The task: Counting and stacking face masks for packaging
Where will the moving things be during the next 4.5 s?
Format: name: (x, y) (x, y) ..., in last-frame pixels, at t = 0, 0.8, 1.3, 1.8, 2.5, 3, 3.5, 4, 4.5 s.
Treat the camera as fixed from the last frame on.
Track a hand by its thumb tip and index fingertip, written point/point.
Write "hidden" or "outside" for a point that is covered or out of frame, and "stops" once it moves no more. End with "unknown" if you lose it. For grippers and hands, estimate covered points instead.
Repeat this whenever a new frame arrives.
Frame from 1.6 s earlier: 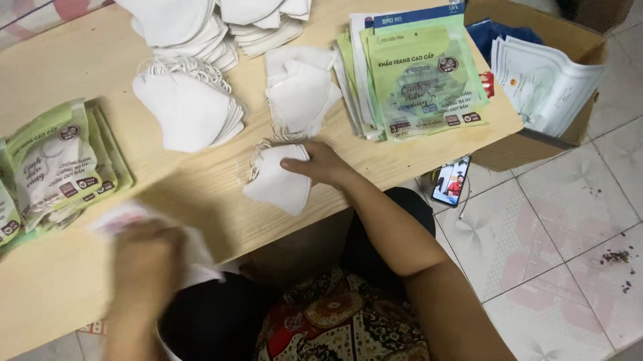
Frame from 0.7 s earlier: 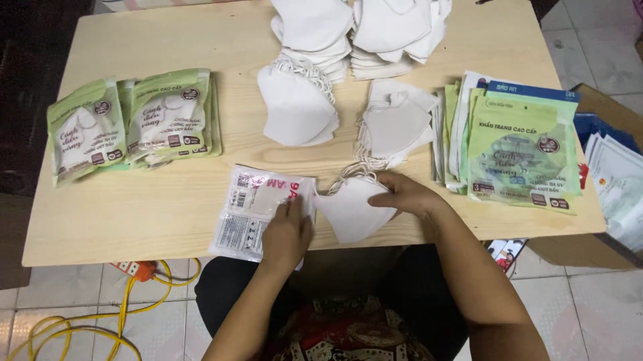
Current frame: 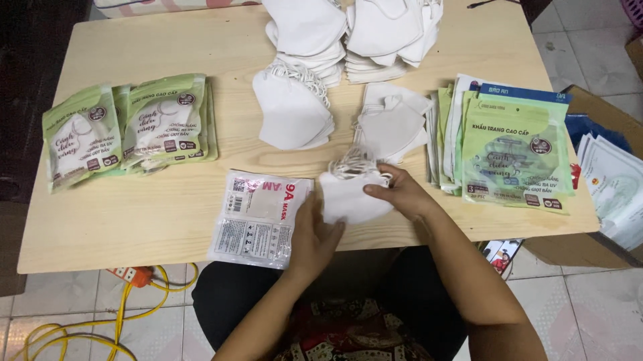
white 9A MASK pouch: (261, 219) (261, 219) (259, 215) (262, 217) (256, 215) (272, 211) (292, 234) (311, 265) (314, 233)
bundle of white masks: (354, 194) (351, 185) (358, 191) (315, 202) (310, 206) (309, 202) hidden hidden hidden
left hand: (340, 224)/(311, 191) (345, 207)/(340, 181) (299, 235)/(286, 211) (301, 217)/(292, 201) (295, 221)/(287, 195) (311, 224)/(311, 206) (336, 254)/(343, 233) (318, 234)/(317, 242) (279, 210)/(288, 223)
right hand: (368, 189)/(368, 171) (357, 202)/(359, 184) (362, 196)/(364, 183) (321, 207)/(324, 195) (313, 214)/(314, 209) (317, 223)/(316, 223) (319, 237)/(322, 236) (316, 252)/(314, 248) (340, 218)/(341, 196)

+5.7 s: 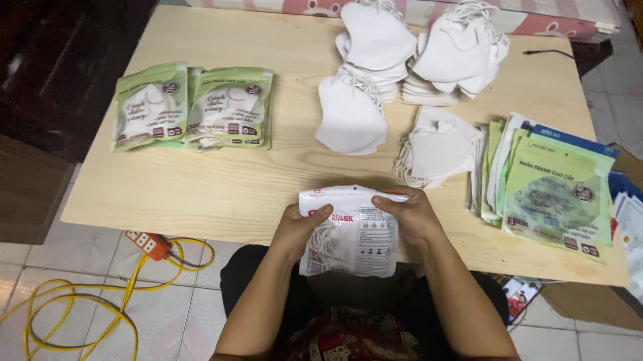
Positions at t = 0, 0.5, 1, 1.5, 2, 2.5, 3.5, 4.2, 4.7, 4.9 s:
white 9A MASK pouch: (350, 231) (330, 194) (371, 206) (359, 226) (349, 196) (232, 133) (215, 101) stops
stack of white masks: hidden hidden hidden hidden hidden hidden hidden (424, 167) (373, 213) (371, 208)
left hand: (334, 207)/(333, 208) (314, 211)/(316, 217) (352, 216)/(331, 185) (332, 199)/(333, 199) (344, 270)/(324, 222) (226, 164)/(237, 142) (248, 161)/(236, 101) (393, 206)/(397, 168) (358, 200)/(370, 190) (362, 194)/(363, 183)
right hand: (372, 201)/(377, 195) (384, 207)/(391, 186) (392, 208)/(392, 200) (406, 204)/(405, 207) (373, 210)/(376, 206) (328, 197)/(326, 176) (445, 162)/(460, 143) (437, 164)/(442, 143) (436, 158)/(453, 137) (431, 162)/(450, 138)

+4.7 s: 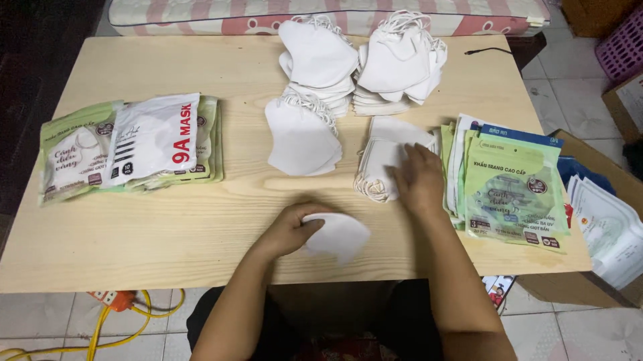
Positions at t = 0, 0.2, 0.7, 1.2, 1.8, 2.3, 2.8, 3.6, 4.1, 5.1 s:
stack of white masks: (338, 235) (336, 228) (337, 217) (331, 221) (341, 225) (338, 225) (344, 228) (337, 223) (331, 217) (344, 226)
white face mask: (384, 166) (384, 166) (382, 174) (354, 221) (348, 226) (344, 226) (348, 228) (339, 222) (333, 216) hidden
white face mask: hidden hidden hidden (390, 168) (390, 168) (390, 168) (390, 168) (390, 168) (379, 172) (345, 224)
left hand: (321, 223)/(331, 211) (326, 216)/(325, 203) (316, 202)/(323, 192) (316, 199)/(323, 197) (319, 199)/(324, 199) (316, 202)/(322, 201) (320, 202)/(330, 200) (321, 205)/(324, 204) (315, 200)/(318, 195) (325, 206)/(334, 206)
right hand: (394, 169)/(407, 146) (392, 173)/(406, 147) (397, 167)/(400, 162) (357, 198)/(358, 190) (352, 201)/(344, 199) (360, 215)/(355, 212) (351, 213)/(347, 214) (393, 174)/(409, 146) (386, 172)/(397, 157) (380, 172)/(384, 161)

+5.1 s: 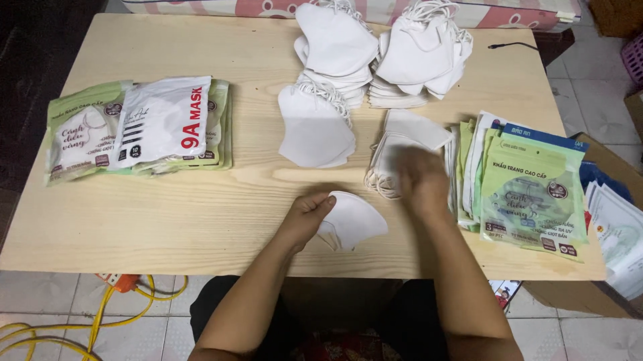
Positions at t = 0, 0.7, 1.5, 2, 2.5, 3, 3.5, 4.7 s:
white face mask: (392, 163) (391, 190) (353, 212) (355, 212) (353, 212) (353, 212) (351, 213) hidden
white face mask: hidden hidden (401, 159) (401, 159) (393, 163) (391, 162) (392, 165) (357, 214)
right hand: (394, 165)/(399, 154) (406, 174)/(408, 169) (358, 195)/(360, 191) (404, 169)/(423, 140) (409, 164)/(415, 155) (409, 165)/(416, 154) (409, 165)/(413, 157) (402, 165)/(412, 150)

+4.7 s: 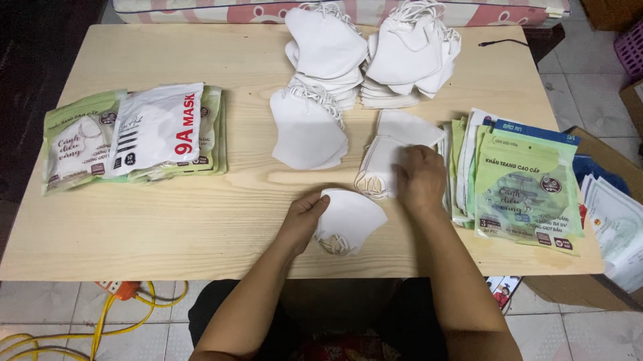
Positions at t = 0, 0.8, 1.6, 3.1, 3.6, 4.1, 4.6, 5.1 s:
stack of white masks: (349, 218) (344, 216) (347, 216) (335, 215) (347, 215) stops
white face mask: (386, 162) (390, 178) (351, 215) hidden hidden hidden hidden hidden
white face mask: hidden hidden (393, 161) (371, 216) (351, 214) (352, 214) (348, 212) hidden
white face mask: hidden hidden hidden (389, 161) (389, 161) (389, 161) (388, 171) (350, 211)
right hand: (397, 166)/(406, 151) (399, 175)/(408, 163) (355, 204)/(354, 199) (374, 195)/(373, 189) (356, 197)/(358, 191) (394, 170)/(409, 145) (410, 162)/(411, 155) (361, 196)/(360, 192)

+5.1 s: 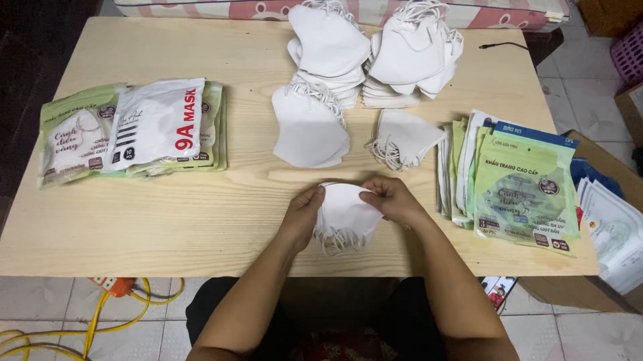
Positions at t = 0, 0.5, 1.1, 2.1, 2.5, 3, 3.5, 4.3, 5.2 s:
white face mask: (408, 135) (408, 135) (384, 167) (360, 212) (346, 212) (351, 216) (345, 213) (354, 213) (354, 210)
left hand: (323, 187)/(334, 186) (333, 194)/(338, 192) (334, 201)/(339, 200) (328, 196)/(332, 189) (328, 193)/(334, 184) (327, 193)/(332, 185) (335, 199)/(335, 187) (331, 203)/(330, 180) (330, 202)/(341, 195)
right hand: (360, 195)/(359, 191) (394, 162)/(402, 135) (395, 166)/(397, 155) (368, 210)/(367, 189) (352, 215)/(355, 198) (354, 232)/(348, 209) (351, 230)/(349, 207) (402, 170)/(413, 153) (422, 156)/(421, 152)

